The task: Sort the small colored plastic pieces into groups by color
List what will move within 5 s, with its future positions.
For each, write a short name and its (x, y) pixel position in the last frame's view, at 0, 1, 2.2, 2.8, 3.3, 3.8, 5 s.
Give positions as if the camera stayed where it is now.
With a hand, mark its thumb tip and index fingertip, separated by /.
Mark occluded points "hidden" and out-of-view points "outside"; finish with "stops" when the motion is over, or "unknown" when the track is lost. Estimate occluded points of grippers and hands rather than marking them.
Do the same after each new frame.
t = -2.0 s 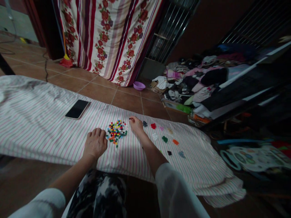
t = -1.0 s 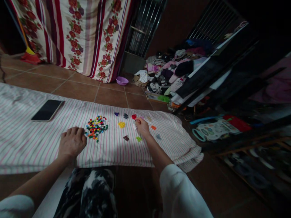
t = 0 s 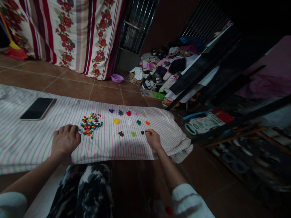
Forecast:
pile of mixed colored plastic pieces: (91, 125) (91, 125) (94, 120) (95, 119) (94, 120) (91, 123) (94, 128)
left hand: (78, 132)/(77, 129) (80, 133)/(79, 129) (102, 125)/(98, 113) (106, 120)/(107, 115) (102, 123)/(103, 119) (94, 129)/(97, 121) (103, 128)/(106, 123)

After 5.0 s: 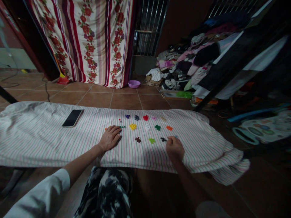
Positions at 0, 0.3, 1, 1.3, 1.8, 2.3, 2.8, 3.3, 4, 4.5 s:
left hand: (119, 135)/(122, 130) (120, 122)/(122, 121) (124, 136)/(125, 135) (112, 136)/(115, 131) (115, 134)/(119, 126) (127, 131)/(127, 127) (114, 144)/(115, 131) (116, 143)/(114, 128) (117, 138)/(121, 132) (119, 141)/(120, 129)

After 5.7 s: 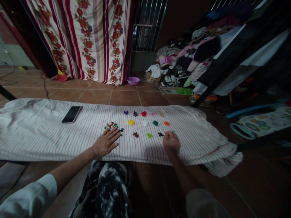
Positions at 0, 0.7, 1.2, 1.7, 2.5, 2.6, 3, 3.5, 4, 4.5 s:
left hand: (117, 145)/(121, 135) (114, 143)/(119, 134) (111, 141)/(113, 130) (108, 140)/(110, 130) (104, 140)/(105, 129) (102, 138)/(103, 128) (101, 137)/(101, 129) (98, 136)/(100, 130) stops
right hand: (167, 136)/(165, 134) (167, 136)/(165, 134) (167, 135)/(165, 134) (167, 136)/(165, 133) (167, 136)/(166, 133) (167, 135)/(166, 133) (168, 136)/(166, 133) (169, 132)/(169, 130) (127, 129)/(123, 128) (125, 129)/(122, 128)

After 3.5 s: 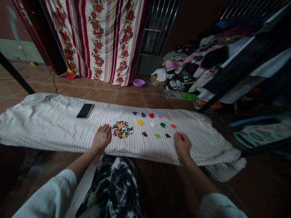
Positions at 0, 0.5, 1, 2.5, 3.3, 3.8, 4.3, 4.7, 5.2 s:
small dark gray plastic piece: hidden (132, 128) (132, 128) (168, 133) (144, 116) (148, 112) (145, 113) (145, 114) hidden
right hand: (177, 134)/(176, 133) (137, 129)/(133, 127) (134, 128)/(131, 128) (169, 134)/(167, 133) (145, 118)/(142, 116) (150, 112)/(148, 111) (147, 114)/(145, 113) (147, 112)/(144, 112) (134, 127)/(130, 127)

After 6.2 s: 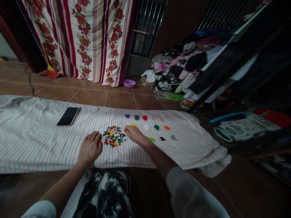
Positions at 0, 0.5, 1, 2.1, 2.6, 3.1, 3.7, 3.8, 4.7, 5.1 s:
small dark gray plastic piece: (125, 130) (136, 117) (139, 115) hidden hidden hidden hidden hidden hidden hidden
small black plastic piece: hidden hidden hidden hidden hidden (122, 134) (122, 132) (125, 130) (165, 140) (164, 140)
right hand: (128, 131)/(123, 132) (139, 119)/(135, 117) (141, 114)/(139, 114) (132, 120)/(128, 119) (125, 133)/(123, 134) (125, 135)/(122, 135) (124, 133)/(122, 134) (126, 131)/(124, 131) (167, 142)/(165, 139) (165, 143)/(164, 139)

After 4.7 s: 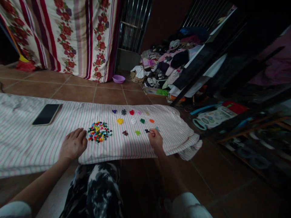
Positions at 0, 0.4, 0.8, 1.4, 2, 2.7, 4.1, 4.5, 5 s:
small black plastic piece: hidden hidden hidden hidden (111, 130) (111, 129) (146, 129) (147, 129) hidden
right hand: (151, 133)/(150, 130) (149, 134)/(149, 130) (150, 134)/(149, 132) (144, 133)/(143, 129) (113, 130)/(109, 130) (113, 129)/(110, 130) (148, 129)/(145, 128) (150, 131)/(146, 129) (147, 128)/(143, 125)

